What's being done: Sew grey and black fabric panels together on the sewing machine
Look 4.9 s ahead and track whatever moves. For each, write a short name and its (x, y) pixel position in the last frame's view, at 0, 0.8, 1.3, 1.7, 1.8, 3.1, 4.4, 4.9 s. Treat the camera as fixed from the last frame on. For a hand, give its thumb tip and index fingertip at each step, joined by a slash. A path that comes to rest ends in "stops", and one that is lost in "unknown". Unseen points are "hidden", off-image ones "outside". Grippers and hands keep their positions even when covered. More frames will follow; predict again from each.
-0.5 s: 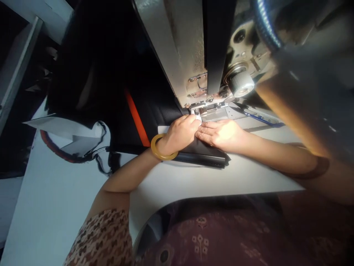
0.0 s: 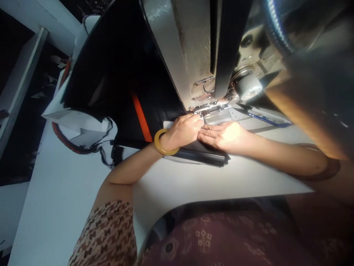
grey and black sewn panel with white edge: (127, 89) (129, 102) (106, 113) (112, 111) (104, 112) (120, 107) (117, 107) (74, 79)
left hand: (197, 124)/(195, 129) (86, 77)/(86, 62) (42, 180)/(42, 164) (136, 178)/(145, 173) (161, 174)/(166, 167) (199, 134)/(198, 137) (65, 137)/(30, 140) unknown
right hand: (207, 136)/(199, 136) (203, 162)/(194, 142) (205, 160)/(195, 143) (201, 159)/(192, 142) (201, 158)/(193, 142) (199, 164)/(196, 145) (199, 159)/(200, 148) (191, 158)/(194, 149)

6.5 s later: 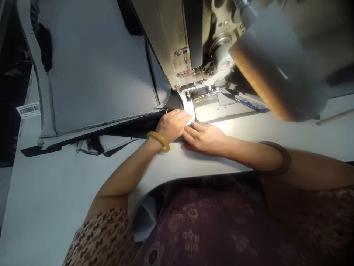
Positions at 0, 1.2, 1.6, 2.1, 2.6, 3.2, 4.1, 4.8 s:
grey and black sewn panel with white edge: (102, 78) (99, 87) (98, 84) (101, 84) stops
left hand: (187, 119)/(191, 119) (183, 109)/(189, 111) (183, 109)/(188, 108) (184, 107)/(185, 109) (186, 112)/(189, 112) (184, 108)/(188, 110) (184, 111)/(191, 113) (183, 107)/(190, 108)
right hand: (182, 143)/(184, 131) (185, 129)/(182, 120) (187, 132)/(183, 123) (190, 127)/(181, 122) (189, 130)/(186, 128) (190, 132)/(181, 125) (189, 136)/(183, 129) (188, 136)/(186, 131)

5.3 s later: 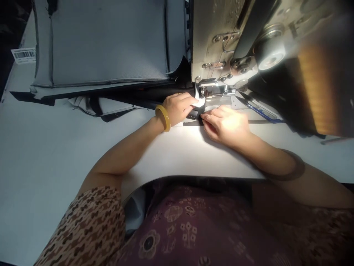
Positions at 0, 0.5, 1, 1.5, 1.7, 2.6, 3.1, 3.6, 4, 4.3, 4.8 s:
grey and black sewn panel with white edge: (113, 55) (111, 53) (118, 52) (123, 42) (124, 44) (128, 47) (130, 43) (130, 34) (125, 35) (123, 29) (115, 21)
left hand: (192, 103)/(197, 103) (161, 113)/(168, 116) (142, 110)/(140, 95) (182, 106)/(186, 101) (191, 109)/(194, 112) (192, 112)/(197, 114) (190, 108)/(195, 110) (187, 100)/(181, 105) (189, 100)/(185, 105) (194, 107)/(199, 107) unknown
right hand: (205, 119)/(204, 117) (203, 122)/(200, 119) (197, 129)/(192, 116) (202, 132)/(189, 122) (200, 135)/(192, 130) (198, 135)/(191, 131) (199, 135)/(190, 130) (202, 130)/(192, 119) (198, 131)/(192, 119) (197, 129)/(195, 118) (196, 133)/(193, 120)

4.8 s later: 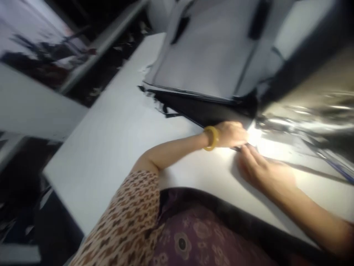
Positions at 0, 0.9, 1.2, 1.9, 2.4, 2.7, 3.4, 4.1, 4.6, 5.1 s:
grey and black sewn panel with white edge: (207, 63) (209, 78) (212, 80) (206, 74) (199, 73) (200, 72) (202, 69) (203, 59) (190, 60) (137, 112)
blue-handled thread snips: (332, 159) (332, 159) (332, 159) (332, 159) (332, 159) (332, 159) (332, 159) (332, 159) (332, 159) (283, 161)
right hand: (242, 161)/(241, 148) (242, 166)/(233, 157) (244, 167)/(233, 157) (248, 161)/(242, 154) (245, 156)/(245, 147) (246, 151)/(248, 141) (246, 149)/(248, 142) (244, 154)/(241, 147) (243, 145)/(237, 130) (309, 175)/(305, 172)

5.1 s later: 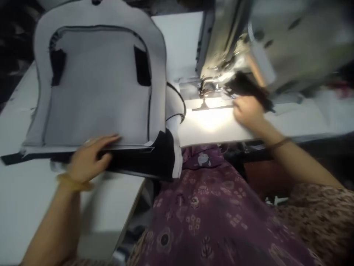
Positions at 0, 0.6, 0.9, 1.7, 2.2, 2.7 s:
grey and black sewn panel with white edge: (102, 96) (109, 105) (110, 100) (110, 107) (104, 111) (101, 110)
blue-handled thread snips: (221, 103) (193, 114) (177, 120) (153, 105) (161, 133) (156, 143)
left hand: (112, 153)/(120, 139) (131, 149)/(139, 144) (133, 157)/(146, 156) (143, 157)/(151, 157) (129, 150)/(138, 143) (135, 147)/(141, 146)

